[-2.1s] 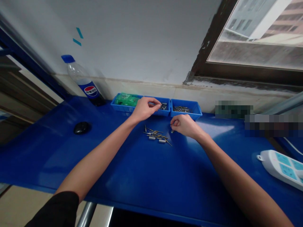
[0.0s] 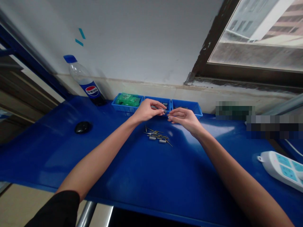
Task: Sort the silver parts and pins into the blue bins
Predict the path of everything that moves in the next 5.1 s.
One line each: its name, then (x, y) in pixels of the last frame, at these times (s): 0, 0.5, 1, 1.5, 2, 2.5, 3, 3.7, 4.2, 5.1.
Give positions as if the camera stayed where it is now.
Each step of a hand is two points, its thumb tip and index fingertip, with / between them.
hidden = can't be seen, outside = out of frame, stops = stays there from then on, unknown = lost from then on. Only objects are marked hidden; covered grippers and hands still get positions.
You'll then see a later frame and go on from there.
silver metal cylinder: (152, 138) (152, 138) (152, 138) hidden hidden hidden (165, 123) (170, 123) (164, 119) hidden
left hand: (164, 112)/(167, 109) (160, 123)/(162, 123) (151, 135)/(156, 131) (152, 139)/(153, 138) (153, 137)/(155, 136) (154, 133)/(156, 132) (162, 126)/(165, 126) (171, 124)/(168, 124) (166, 119)/(166, 117) (160, 121)/(162, 122)
right hand: (168, 118)/(169, 115) (165, 120)/(166, 121) (165, 121)/(166, 123) (173, 116)/(172, 122) (175, 119)/(173, 125) (175, 120)/(172, 125) (173, 122)/(170, 124) (173, 123)/(170, 125) (175, 121)/(172, 124) (161, 142)/(161, 140)

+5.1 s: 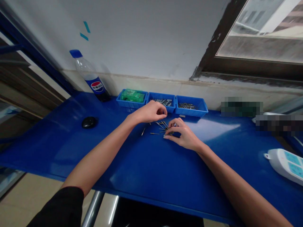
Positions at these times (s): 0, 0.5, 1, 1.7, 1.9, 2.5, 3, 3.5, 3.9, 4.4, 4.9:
silver metal cylinder: (166, 136) (175, 118) (174, 120) (165, 104) hidden hidden hidden hidden hidden hidden hidden
thin metal pin: hidden hidden hidden (149, 123) (149, 123) (157, 121) (164, 120) (174, 119) hidden hidden hidden
thin metal pin: hidden hidden hidden hidden hidden hidden hidden hidden hidden (164, 115) (174, 117)
left hand: (165, 117)/(166, 118) (168, 120)/(170, 120) (175, 121)/(173, 121) (163, 106)/(165, 105) (157, 118)/(160, 116) (150, 121)/(154, 121) (160, 120)/(165, 120) (172, 121)/(172, 120) (148, 120)/(152, 116) (163, 116)/(167, 118) (170, 117)/(173, 117)
right hand: (165, 137)/(166, 136) (178, 119)/(178, 118) (176, 123)/(177, 120) (176, 121)/(176, 119) (176, 121)/(175, 119) (177, 119)/(175, 119) (177, 119)/(175, 119) (177, 121)/(176, 119) (186, 115)/(187, 108) (181, 117)/(181, 114) (178, 121)/(177, 119)

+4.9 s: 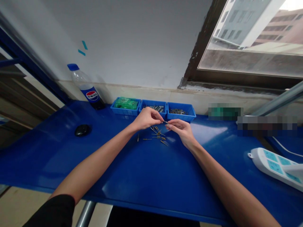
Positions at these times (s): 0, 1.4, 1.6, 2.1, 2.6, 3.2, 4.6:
thin metal pin: (138, 137) (156, 121) (162, 124) (165, 124) hidden hidden hidden
thin metal pin: (147, 139) (147, 139) (147, 139) (147, 139) (152, 133) (157, 126) (166, 124)
left hand: (162, 122)/(164, 122) (153, 124)/(159, 122) (161, 122)/(162, 121) (161, 126)/(159, 125) (145, 136)/(150, 134) (155, 128)/(161, 127) (164, 126)/(163, 125)
right hand: (168, 126)/(168, 123) (172, 123)/(169, 121) (168, 126)/(167, 124) (170, 125)/(169, 123) (176, 121)/(175, 115) (175, 122)/(173, 118) (171, 124)/(170, 122)

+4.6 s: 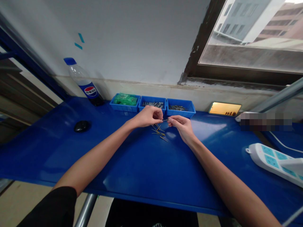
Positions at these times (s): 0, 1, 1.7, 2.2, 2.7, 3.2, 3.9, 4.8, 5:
thin metal pin: hidden (167, 126) (167, 119) hidden hidden hidden hidden hidden hidden
left hand: (163, 122)/(162, 121) (164, 127)/(164, 128) (164, 123)/(165, 120) (157, 126)/(159, 126) (158, 122)/(163, 123) (164, 121)/(164, 119) (165, 124)/(165, 120) (156, 118)/(160, 120) (159, 119)/(162, 119)
right hand: (170, 120)/(169, 118) (176, 117)/(175, 112) (170, 120)/(169, 119) (174, 118)/(174, 109) (175, 118)/(173, 112) (170, 120)/(168, 117) (168, 122)/(167, 120) (175, 119)/(174, 113) (174, 119)/(173, 114)

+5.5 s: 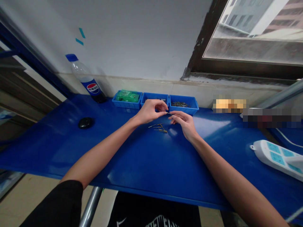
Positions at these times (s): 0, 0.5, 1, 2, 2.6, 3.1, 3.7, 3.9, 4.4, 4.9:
thin metal pin: (152, 126) (152, 126) (152, 126) (163, 113) (167, 114) (168, 115) hidden hidden hidden hidden
left hand: (167, 114)/(168, 111) (166, 116)/(167, 113) (159, 119)/(160, 116) (159, 117)/(167, 112) (167, 113)/(168, 112) (169, 117)/(168, 116) (146, 122)/(153, 119) (150, 122)/(159, 120) (167, 117)/(168, 114) (168, 117)/(168, 114)
right hand: (173, 117)/(170, 113) (174, 116)/(173, 112) (177, 114)/(177, 110) (177, 114)/(175, 111) (171, 119)/(170, 114) (171, 118)/(170, 114) (178, 115)/(180, 105) (178, 115)/(179, 107) (173, 117)/(171, 113) (171, 119)/(170, 115)

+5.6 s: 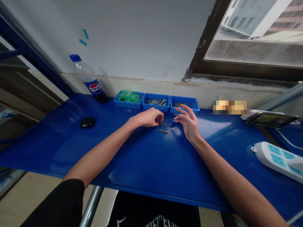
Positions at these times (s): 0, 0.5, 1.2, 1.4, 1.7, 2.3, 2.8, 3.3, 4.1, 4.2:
thin metal pin: (161, 124) (160, 122) (166, 121) (167, 121) (167, 121) hidden hidden hidden hidden hidden
thin metal pin: hidden hidden hidden hidden hidden (163, 129) (163, 129) (164, 127) (169, 117) (169, 117)
left hand: (156, 125)/(161, 124) (156, 123)/(162, 123) (164, 123)/(165, 122) (164, 123)/(165, 122) (163, 122)/(165, 122) (161, 124)/(163, 124) (161, 125)/(162, 127) (159, 126)/(161, 128) (167, 117)/(168, 115) (168, 118)/(168, 115)
right hand: (180, 115)/(181, 106) (180, 115)/(180, 108) (168, 123)/(168, 120) (169, 121)/(168, 117) (170, 122)/(170, 120) (177, 114)/(179, 105) (177, 115)/(178, 107) (177, 116)/(178, 108) (172, 119)/(170, 117) (172, 120)/(170, 117)

